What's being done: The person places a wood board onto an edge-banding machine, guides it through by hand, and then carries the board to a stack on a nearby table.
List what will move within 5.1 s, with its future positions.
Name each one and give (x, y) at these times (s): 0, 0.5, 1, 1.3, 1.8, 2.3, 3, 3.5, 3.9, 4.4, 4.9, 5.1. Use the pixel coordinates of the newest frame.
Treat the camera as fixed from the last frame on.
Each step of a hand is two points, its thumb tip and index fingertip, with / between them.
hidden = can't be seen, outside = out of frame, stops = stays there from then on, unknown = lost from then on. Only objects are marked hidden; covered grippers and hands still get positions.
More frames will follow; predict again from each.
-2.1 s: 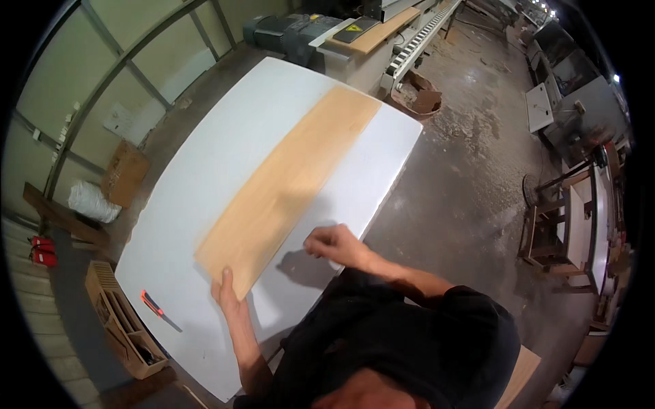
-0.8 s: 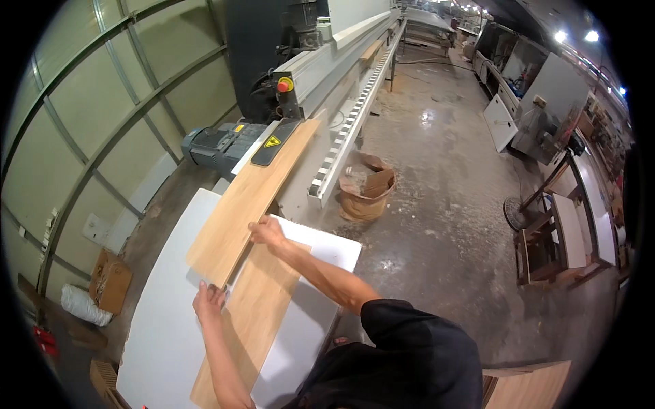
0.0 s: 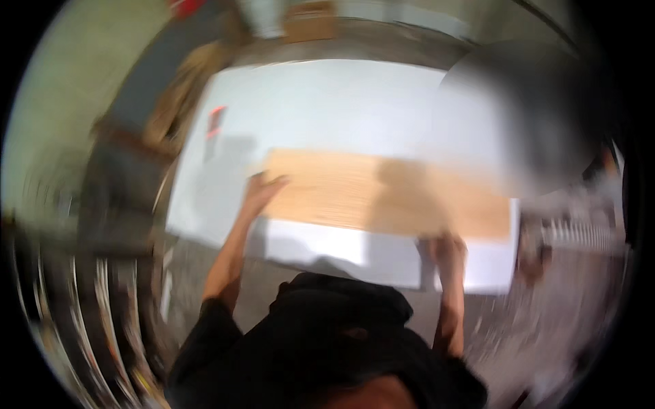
light wood board: (387, 194) (293, 224) (305, 213) (345, 212) (390, 197) (429, 210) (441, 214) (458, 222) stops
light wood board: (601, 223) (601, 223) (601, 223) (601, 223) (601, 223) (601, 223) (601, 223) (601, 223) (573, 193) (570, 186) (515, 197) (466, 197)
left hand: (288, 178)/(281, 177) (298, 176)/(276, 164) (299, 173)/(291, 161) (294, 191)/(275, 179) (282, 221)/(273, 181) (276, 221)/(269, 187) (277, 202)/(275, 189) (302, 192)/(302, 175) (386, 176)/(382, 163) (458, 143)/(450, 137) (316, 170)/(312, 163) (280, 185)/(275, 181)
right hand: (449, 230)/(440, 241) (375, 179)/(369, 159) unknown

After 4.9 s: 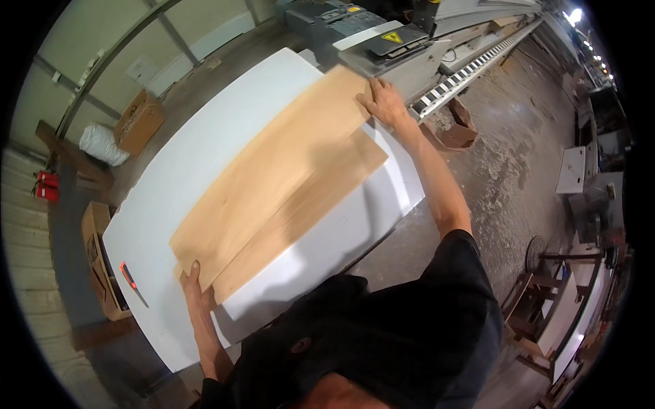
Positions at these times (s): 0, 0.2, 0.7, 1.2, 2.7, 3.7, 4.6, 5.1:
light wood board: (271, 174) (244, 214) (243, 244) (263, 234) (282, 217) (266, 224) (300, 207) (300, 207)
light wood board: (505, 22) (505, 22) (505, 22) (505, 22) (505, 22) (505, 22) (348, 75) (325, 101)
left hand: (197, 261)/(196, 254) (192, 290)/(192, 287) (200, 295)/(192, 299) (220, 308)/(199, 285) (207, 300)/(202, 304) (209, 309)/(205, 305) (260, 144)/(263, 147) (240, 165)/(235, 160)
right hand: (360, 101)/(369, 85) (340, 130)/(346, 113) (363, 158)/(370, 143) (383, 164)/(383, 144) (382, 156)/(372, 136) (380, 151)/(381, 134) (351, 109)/(363, 84) (332, 126)/(337, 99)

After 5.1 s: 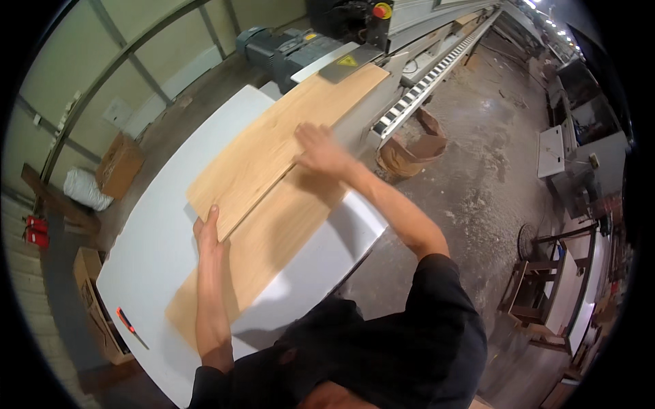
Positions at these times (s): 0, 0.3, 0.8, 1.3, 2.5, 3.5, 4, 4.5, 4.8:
light wood board: (278, 143) (243, 216) (240, 258) (250, 250) (256, 242) (257, 242) (269, 238) stops
light wood board: hidden hidden hidden (465, 44) (465, 44) (465, 44) (465, 44) (291, 107) (301, 108)
left hand: (214, 208)/(210, 203) (186, 301)/(185, 294) (183, 332)/(174, 335) (209, 340)/(189, 331) (206, 339)/(193, 331) (209, 344)/(190, 331) (190, 351)/(174, 340) (188, 296)/(178, 287) (222, 203)/(221, 199)
right hand: (297, 159)/(298, 132) (318, 126)/(327, 108) (324, 157)/(331, 155) (332, 162)/(335, 165) (347, 186)/(339, 158) (353, 186)/(347, 163) (345, 127)/(337, 105) (334, 132)/(313, 115) (357, 119)/(346, 97)

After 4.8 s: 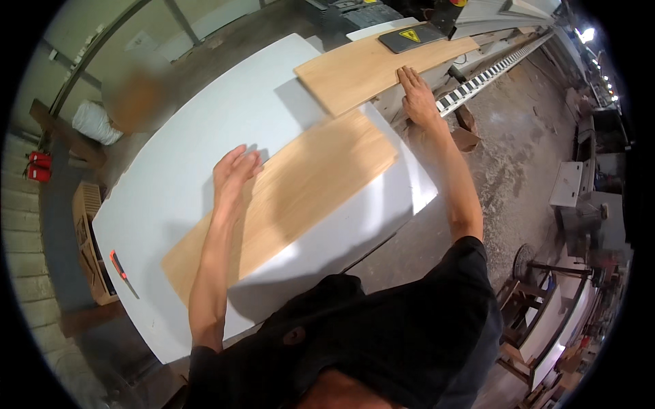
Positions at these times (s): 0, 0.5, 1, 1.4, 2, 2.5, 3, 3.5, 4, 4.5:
light wood board: (374, 70) (409, 61) (274, 168) (216, 263) (214, 317) (180, 343) (210, 331) (209, 315) outside outside
left hand: (250, 154)/(247, 149) (270, 124)/(267, 120) (182, 259)/(181, 251) (188, 279)/(178, 277) (189, 296)/(181, 281) (194, 330)/(163, 306) (182, 338)/(150, 315) (186, 332)/(162, 316) (223, 363)/(199, 351) outside/(256, 408)
right hand: (407, 96)/(400, 70) (394, 94)/(389, 72) (373, 86)/(385, 79) (367, 124)/(373, 118) (423, 219)/(417, 219) (426, 184)/(403, 154) (430, 184)/(399, 156) (399, 177)/(392, 156) (278, 182)/(275, 169) (159, 278)/(166, 260)

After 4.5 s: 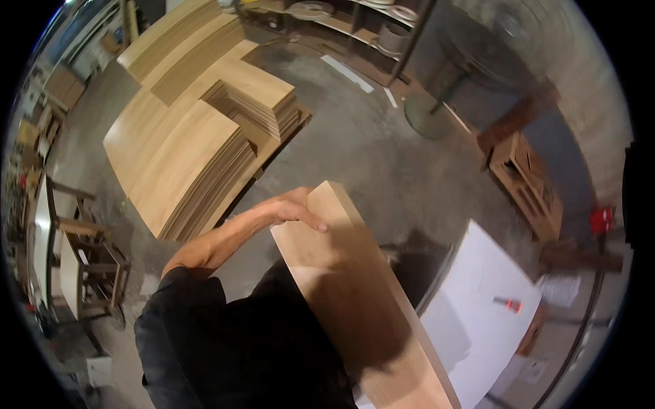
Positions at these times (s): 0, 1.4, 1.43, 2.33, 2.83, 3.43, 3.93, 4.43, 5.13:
light wood board: (353, 297) (331, 21) (328, 18) outside (215, 11) (207, 18) (190, 26) (201, 35) (199, 39)
left hand: (317, 223)/(328, 198) (266, 50)/(253, 69) (264, 47)/(253, 66) (211, 26)/(207, 45) (176, 51)/(177, 63) (196, 45)/(203, 53) (166, 65)/(173, 76) (154, 92)/(155, 95) (150, 88)/(154, 89)
right hand: (462, 358)/(457, 348) (403, 13)/(404, 28) (400, 9)/(401, 24) outside outside outside (222, 3)/(227, 15) (217, 11)/(226, 23) (220, 12)/(223, 20)

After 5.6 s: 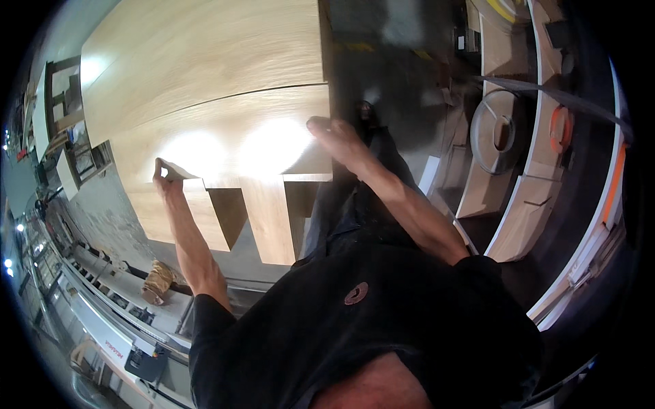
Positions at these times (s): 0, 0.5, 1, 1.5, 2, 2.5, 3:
light wood board: (246, 138) (239, 139) (203, 132) (207, 114) (229, 127) (252, 121) (252, 121)
left hand: (160, 156)/(164, 154) (174, 152)/(176, 147) (318, 124)/(311, 144) (202, 171)/(208, 154) (267, 144)/(267, 132) (354, 216)/(352, 210) (382, 266)/(382, 262)
right hand: (311, 122)/(318, 134) (337, 106)/(333, 105) (343, 87)/(334, 91) (354, 84)/(347, 86) (333, 85)/(328, 83) (340, 67)/(342, 76) (339, 59)/(328, 57)

